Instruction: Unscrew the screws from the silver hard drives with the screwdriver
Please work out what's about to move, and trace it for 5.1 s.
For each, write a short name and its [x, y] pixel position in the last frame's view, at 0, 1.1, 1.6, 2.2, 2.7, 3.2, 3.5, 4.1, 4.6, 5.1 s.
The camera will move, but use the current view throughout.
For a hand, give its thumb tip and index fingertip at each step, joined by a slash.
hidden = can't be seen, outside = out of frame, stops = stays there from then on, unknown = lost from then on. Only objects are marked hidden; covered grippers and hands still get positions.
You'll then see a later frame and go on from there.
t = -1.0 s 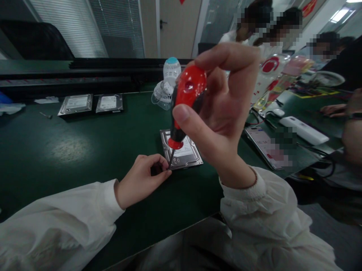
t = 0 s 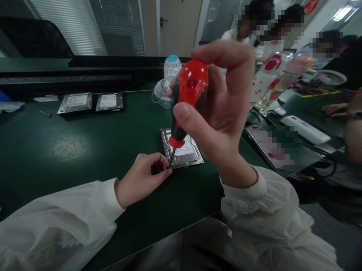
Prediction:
right hand: [190, 112]/[195, 58] [201, 107]/[203, 58] [182, 119]/[191, 62] [191, 113]/[188, 45] [197, 122]/[202, 54] [204, 120]/[196, 54] [204, 102]/[194, 53] [199, 110]/[194, 59] unknown

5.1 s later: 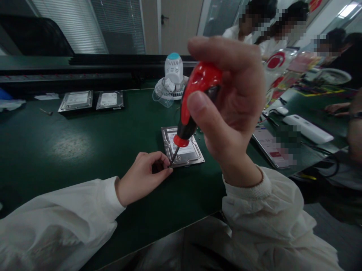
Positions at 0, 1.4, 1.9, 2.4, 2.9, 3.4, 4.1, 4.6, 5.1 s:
right hand: [201, 104]/[182, 48] [218, 110]/[195, 34] [200, 114]/[200, 43] [224, 101]/[191, 42] [207, 112]/[199, 34] [202, 116]/[195, 48] [196, 113]/[205, 53] [208, 107]/[204, 47] [201, 106]/[200, 50]

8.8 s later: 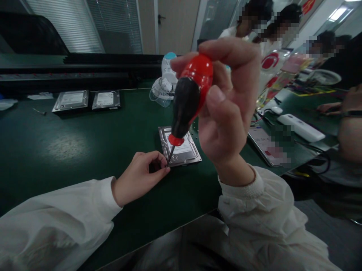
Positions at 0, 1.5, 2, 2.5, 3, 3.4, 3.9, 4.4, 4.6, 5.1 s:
red and black screwdriver: [186, 106] [185, 107] [185, 108] [184, 106] [181, 107] [183, 106] [187, 109] [193, 109] [191, 110] [190, 104]
right hand: [214, 98]/[209, 51] [199, 112]/[193, 40] [192, 107]/[186, 46] [200, 103]/[188, 53] [191, 109]/[203, 48] [198, 109]/[199, 42] [193, 104]/[205, 47] [203, 106]/[205, 38] [196, 101]/[201, 33] unknown

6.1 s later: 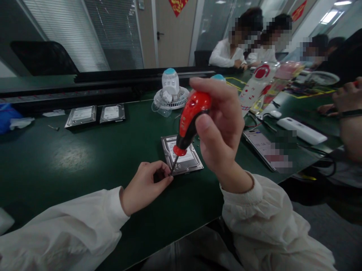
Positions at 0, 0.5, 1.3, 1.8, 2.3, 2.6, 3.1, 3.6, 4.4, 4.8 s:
right hand: [196, 128]/[196, 85] [193, 127]/[192, 83] [199, 126]/[194, 78] [200, 123]/[197, 79] [195, 127]/[191, 83] [189, 128]/[195, 78] [200, 126]/[191, 78] [184, 127]/[190, 82] [194, 128]/[192, 83] [193, 128]/[192, 84]

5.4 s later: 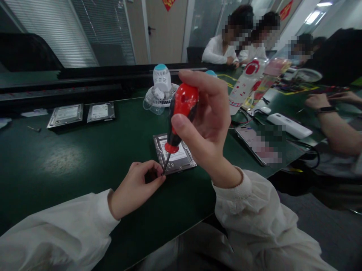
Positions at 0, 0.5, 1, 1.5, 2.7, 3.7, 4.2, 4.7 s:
red and black screwdriver: [178, 123] [179, 124] [173, 122] [177, 124] [175, 124] [179, 126] [176, 122] [217, 106]
right hand: [179, 124]/[181, 77] [177, 124]/[177, 73] [183, 121]/[175, 67] [178, 127]/[180, 71] [184, 126]/[180, 75] [172, 133]/[179, 74] [177, 129]/[173, 77] [231, 94]/[245, 59]

